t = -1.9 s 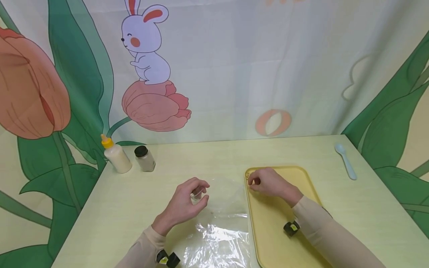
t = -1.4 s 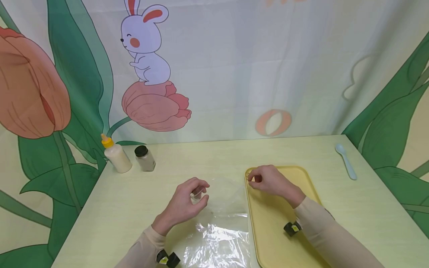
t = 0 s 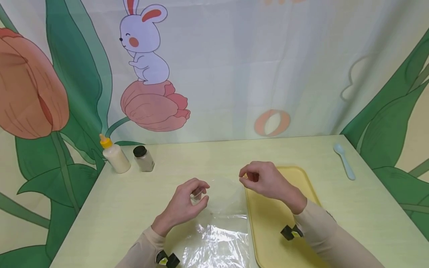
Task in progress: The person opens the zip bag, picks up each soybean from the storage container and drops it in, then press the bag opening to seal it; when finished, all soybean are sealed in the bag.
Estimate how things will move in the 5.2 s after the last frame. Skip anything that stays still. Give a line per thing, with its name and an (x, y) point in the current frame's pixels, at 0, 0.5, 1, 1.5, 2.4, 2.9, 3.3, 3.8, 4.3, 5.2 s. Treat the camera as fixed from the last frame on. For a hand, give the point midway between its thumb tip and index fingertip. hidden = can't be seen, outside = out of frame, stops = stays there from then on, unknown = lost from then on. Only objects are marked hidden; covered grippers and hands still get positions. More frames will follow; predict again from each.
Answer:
soybean: (240, 178) (236, 180) (232, 184) hidden hidden hidden hidden hidden hidden hidden
right hand: (239, 176) (235, 179) (232, 183) (230, 184) (233, 180) (240, 172) (242, 172) (245, 173) (247, 175) (250, 180)

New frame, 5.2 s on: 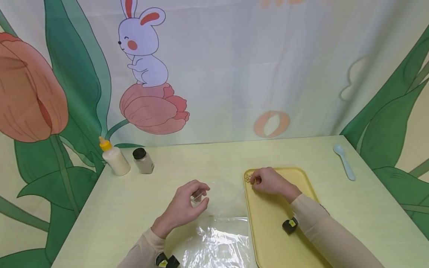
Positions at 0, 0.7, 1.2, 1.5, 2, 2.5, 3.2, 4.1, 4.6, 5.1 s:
soybean: (252, 184) (251, 184) (251, 182) (250, 179) (248, 177) (246, 177) (241, 178) (232, 183) (229, 196) hidden
right hand: (250, 181) (249, 182) (248, 179) (247, 178) (246, 176) (245, 175) (241, 176) (233, 182) (229, 185) (230, 184)

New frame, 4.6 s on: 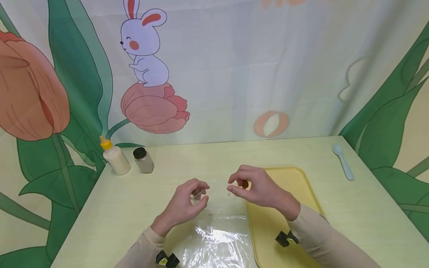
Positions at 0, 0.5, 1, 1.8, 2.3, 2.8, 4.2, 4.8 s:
right hand: (229, 183) (230, 182) (234, 177) (241, 172) (243, 172) (244, 173) (245, 178) (245, 178)

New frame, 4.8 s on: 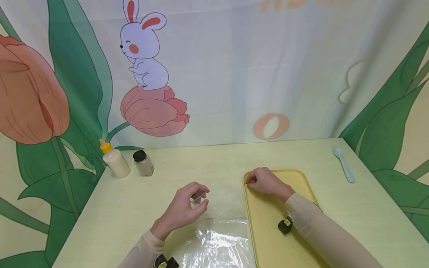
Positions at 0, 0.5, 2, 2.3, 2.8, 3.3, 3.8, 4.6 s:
soybean: (247, 184) (247, 184) (247, 176) (245, 175) (241, 175) (238, 177) (233, 182) (227, 190)
right hand: (245, 181) (245, 181) (245, 174) (244, 173) (241, 173) (238, 175) (233, 180) (227, 187)

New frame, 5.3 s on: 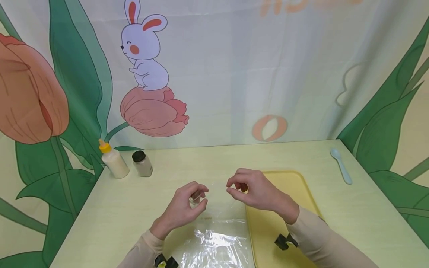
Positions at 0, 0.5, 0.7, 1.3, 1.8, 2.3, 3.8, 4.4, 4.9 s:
right hand: (227, 186) (232, 181) (234, 177) (239, 172) (242, 173) (243, 175) (246, 180) stops

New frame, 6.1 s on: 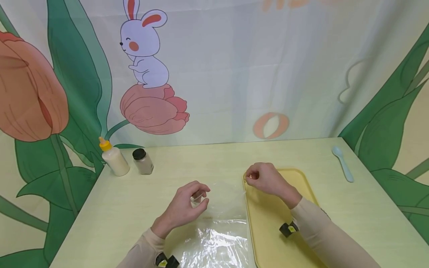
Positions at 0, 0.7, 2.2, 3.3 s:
soybean: (246, 177) (239, 177) (225, 196) hidden
right hand: (244, 176) (239, 175) (226, 188) (234, 177)

